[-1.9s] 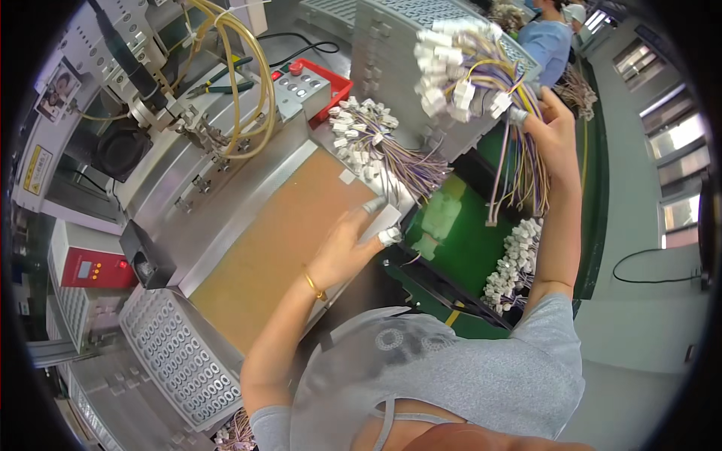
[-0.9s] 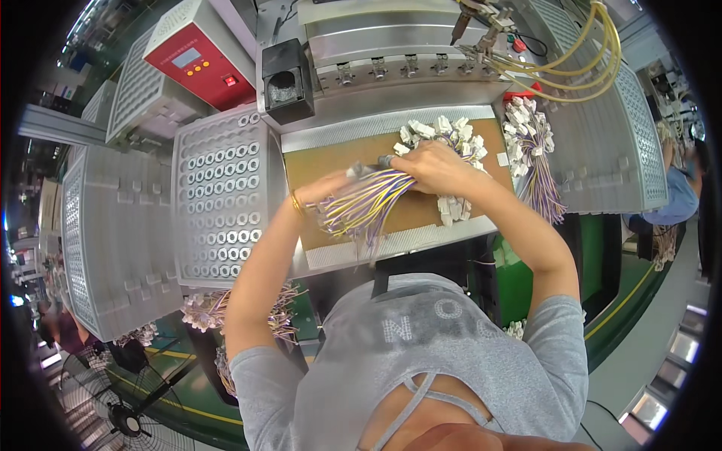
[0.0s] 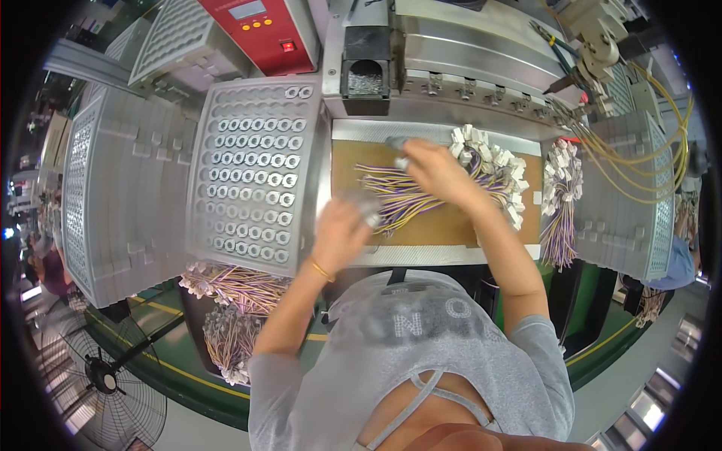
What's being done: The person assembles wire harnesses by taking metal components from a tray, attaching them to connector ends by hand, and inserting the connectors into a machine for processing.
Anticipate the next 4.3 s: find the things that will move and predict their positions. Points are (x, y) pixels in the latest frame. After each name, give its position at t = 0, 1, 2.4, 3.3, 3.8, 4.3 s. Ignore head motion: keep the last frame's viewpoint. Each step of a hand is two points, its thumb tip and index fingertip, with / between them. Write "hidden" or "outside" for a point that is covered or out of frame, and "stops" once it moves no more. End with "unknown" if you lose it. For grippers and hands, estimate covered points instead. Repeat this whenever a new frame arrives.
round metal component: (291, 92) (287, 93) (402, 179) (443, 102) (433, 90) (435, 88)
left hand: (367, 221)/(370, 206) (298, 107)/(288, 98) (392, 191)/(396, 163) (397, 179)/(401, 162) (365, 171)/(377, 157) (323, 121)/(323, 109)
right hand: (410, 164)/(406, 153) (403, 168)/(402, 164) (420, 184)/(431, 179) (453, 116)/(447, 116) (448, 106)/(446, 117) (411, 164)/(407, 158)

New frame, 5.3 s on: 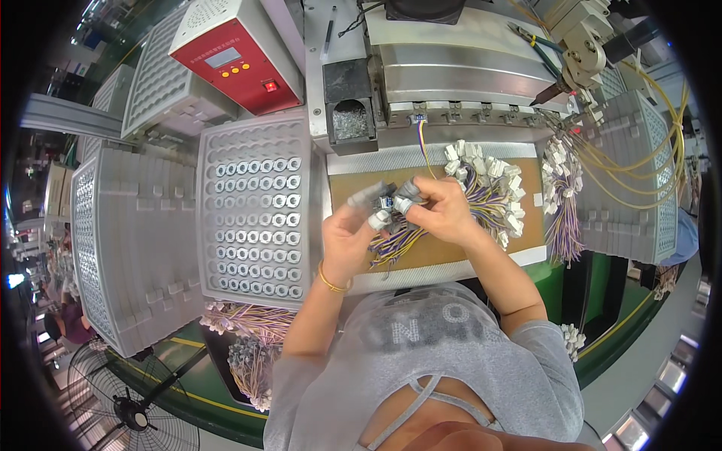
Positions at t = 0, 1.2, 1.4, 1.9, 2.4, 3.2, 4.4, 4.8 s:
round metal component: (387, 204) (457, 128) (455, 120) stops
round metal component: (221, 169) (221, 169) (221, 169) (221, 169) (221, 169) (232, 163) (426, 213) (422, 202)
left hand: (384, 215)/(380, 186) (381, 203)/(388, 191) (366, 206)/(370, 191) (357, 195)/(355, 176) (300, 173)/(293, 162) (246, 168)/(241, 158) (420, 222)/(424, 193) (414, 204)/(418, 188)
right hand: (407, 205)/(410, 201) (466, 129)/(456, 130) (466, 132)/(460, 135) (399, 209)/(389, 191) (432, 199)/(429, 199) (425, 202)/(426, 199) (441, 215)/(449, 212) (437, 209)/(434, 207)

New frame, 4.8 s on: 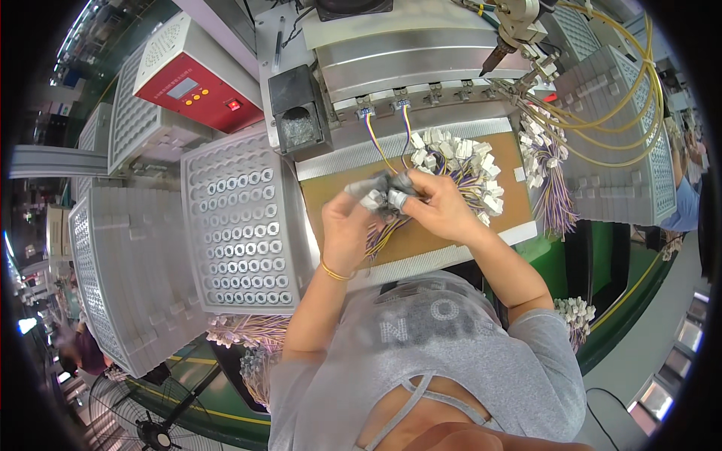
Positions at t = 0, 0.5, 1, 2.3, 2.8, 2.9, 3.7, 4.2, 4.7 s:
round metal component: (384, 196) (458, 114) (438, 97) hidden (430, 96) stops
round metal component: (221, 185) (221, 185) hidden hidden (306, 201) (360, 205) (389, 208) (382, 197) (485, 119)
left hand: (378, 199)/(381, 183) (399, 209)/(401, 195) (372, 208)/(375, 192) (229, 188)/(219, 190) (310, 203)/(305, 185) (354, 211)/(350, 190) (387, 223)/(381, 193) (376, 200)/(378, 183) (399, 210)/(400, 199)
right hand: (402, 201)/(399, 198) (464, 122)/(458, 121) (449, 104)/(442, 112) (421, 186)/(413, 180) (400, 198)/(398, 192) (396, 202)/(395, 195) (405, 210)/(405, 202) (400, 204)/(394, 197) (491, 122)/(488, 121)

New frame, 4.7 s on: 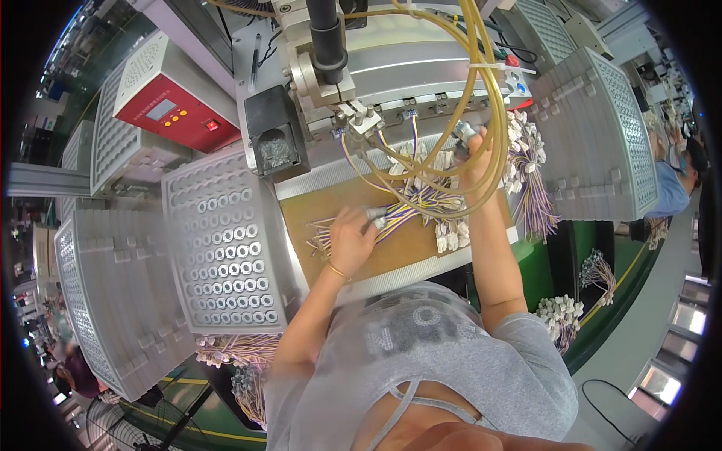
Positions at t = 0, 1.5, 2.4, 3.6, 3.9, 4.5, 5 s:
round metal component: (203, 207) (203, 207) hidden (357, 224) (362, 228) (379, 205) (483, 115)
left hand: (379, 224)/(380, 213) (323, 242)/(310, 214) (201, 216)/(188, 220) (356, 237)/(347, 204) (363, 240)/(355, 210) (377, 214)/(376, 189) (371, 229)/(375, 218)
right hand: (467, 131)/(464, 130) (364, 221)/(352, 207) (370, 240)/(365, 230) (376, 222)/(377, 220) (384, 229)/(385, 224) (395, 205)/(390, 196) (482, 118)/(485, 131)

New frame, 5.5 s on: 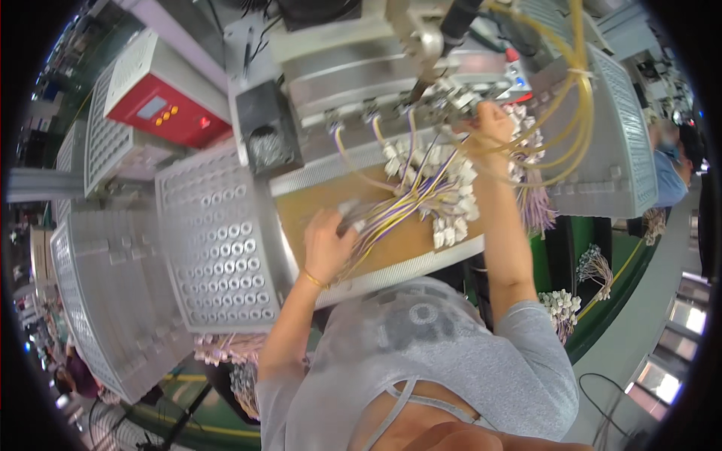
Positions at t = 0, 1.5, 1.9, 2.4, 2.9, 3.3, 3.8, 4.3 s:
round metal component: (474, 110) hidden (437, 102) stops
round metal component: hidden hidden (227, 223) (322, 233) (339, 232) (352, 218) (473, 147) (500, 115)
left hand: (355, 226)/(356, 212) (220, 213)/(212, 213) (232, 219)/(224, 201) (334, 239)/(322, 206) (341, 233)/(338, 213) (358, 227)/(353, 199) (375, 229)/(376, 211) (318, 205)/(312, 187)
right hand: (477, 103)/(478, 120) (352, 228)/(358, 223) (350, 231)/(358, 228) (358, 221)/(361, 219) (357, 234)/(374, 228) (354, 222)/(356, 214) (454, 163)/(455, 148) (500, 117)/(504, 121)

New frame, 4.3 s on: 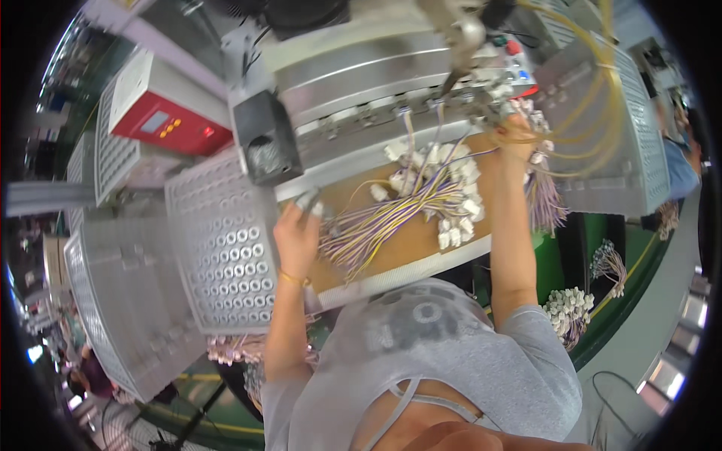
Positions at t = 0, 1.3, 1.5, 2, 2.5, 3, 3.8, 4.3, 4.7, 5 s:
round metal component: (502, 113) (461, 97) stops
round metal component: (214, 213) (214, 213) (214, 213) (219, 215) (312, 229) (323, 229) (345, 142) (339, 128) stops
left hand: (322, 209)/(316, 192) (303, 232)/(296, 213) (287, 230)/(286, 211) (228, 213)/(219, 204) (324, 235)/(313, 207) (327, 230)/(323, 210) (347, 222)/(349, 209) (342, 223)/(340, 207) (320, 234)/(309, 209) (316, 234)/(313, 216)
right hand: (504, 114)/(508, 118) (360, 226)/(355, 213) (335, 230)/(340, 222) (329, 229)/(338, 217) (340, 220)/(344, 218) (344, 227)/(346, 222) (353, 142)/(354, 152) (366, 199)/(365, 194) (376, 211)/(361, 191) (359, 228)/(348, 216)

